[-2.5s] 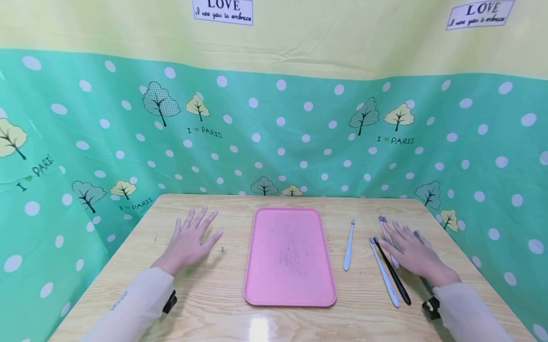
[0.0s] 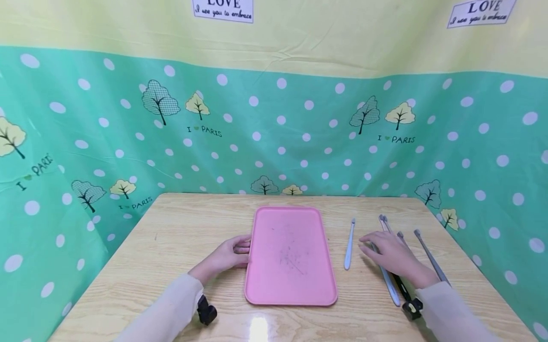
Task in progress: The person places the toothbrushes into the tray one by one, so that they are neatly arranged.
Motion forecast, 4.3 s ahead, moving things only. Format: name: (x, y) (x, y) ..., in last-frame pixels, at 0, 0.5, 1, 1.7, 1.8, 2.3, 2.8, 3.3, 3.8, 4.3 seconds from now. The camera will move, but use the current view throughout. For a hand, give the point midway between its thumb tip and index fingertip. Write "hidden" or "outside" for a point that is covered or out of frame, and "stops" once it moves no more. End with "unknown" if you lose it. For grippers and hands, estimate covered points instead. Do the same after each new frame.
light blue toothbrush: (349, 244) (349, 244) (350, 244) (348, 243) (346, 243) (344, 243) (346, 242) (340, 235) (327, 230) (311, 234)
right hand: (360, 245) (355, 244) (350, 248) (346, 250) (346, 251) (345, 258) (346, 256) (341, 249) (327, 244) (312, 249)

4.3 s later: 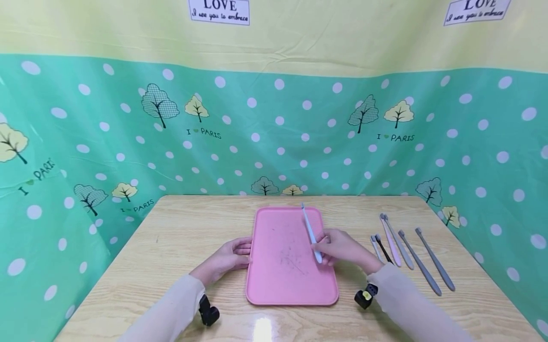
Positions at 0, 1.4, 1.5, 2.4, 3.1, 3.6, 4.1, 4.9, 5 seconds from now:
light blue toothbrush: (311, 234) (270, 245) (268, 243) (260, 246) stops
right hand: (312, 248) (269, 260) (267, 260) (256, 260) (256, 256) (255, 257) (259, 255) (275, 252) (278, 251)

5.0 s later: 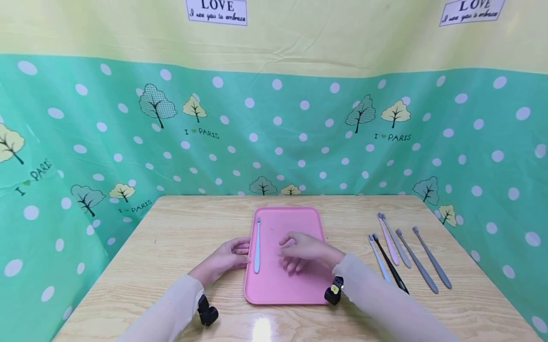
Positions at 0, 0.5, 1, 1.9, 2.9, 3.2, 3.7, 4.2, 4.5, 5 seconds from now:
light blue toothbrush: (384, 269) (384, 269) (384, 269) (384, 269) (384, 269) (381, 270) (381, 267) (377, 268) (373, 269) (366, 264)
right hand: (276, 251) (292, 249) (315, 247) (362, 254) (387, 276) (387, 279) (385, 279) (381, 280) (381, 281) (374, 277)

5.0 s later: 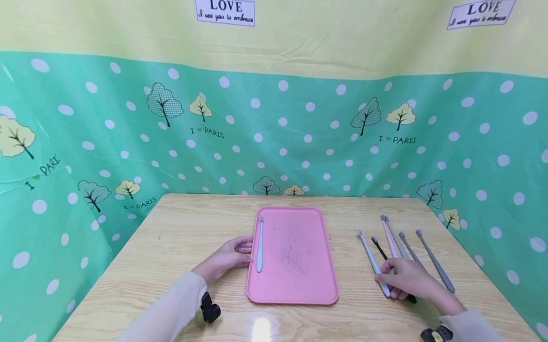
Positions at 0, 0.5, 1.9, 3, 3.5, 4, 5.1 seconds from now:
light blue toothbrush: (374, 264) (360, 256) (311, 247) (278, 247) (273, 245) stops
right hand: (377, 279) (361, 271) (312, 262) (277, 264) (270, 262) (266, 260) (266, 257)

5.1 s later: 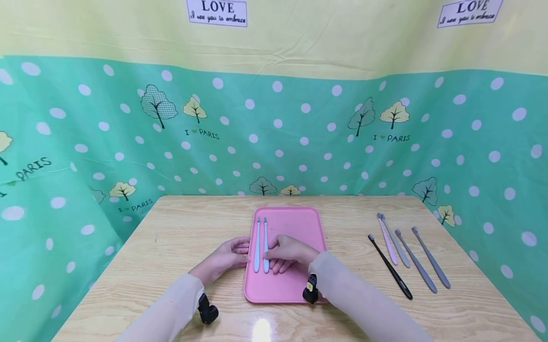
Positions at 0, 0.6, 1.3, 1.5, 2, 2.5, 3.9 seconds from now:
right hand: (262, 257) (262, 258) (264, 257) (266, 257) (274, 256) (290, 254) (348, 256)

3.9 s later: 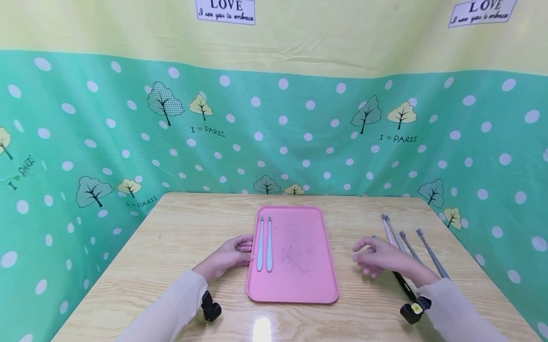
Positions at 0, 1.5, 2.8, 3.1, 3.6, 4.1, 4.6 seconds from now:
black toothbrush: (397, 274) (397, 274) (390, 270) (387, 266) (376, 257) (356, 249) (336, 246)
right hand: (352, 257) (402, 278) (396, 284) (391, 279) (378, 272) (359, 265) (339, 263)

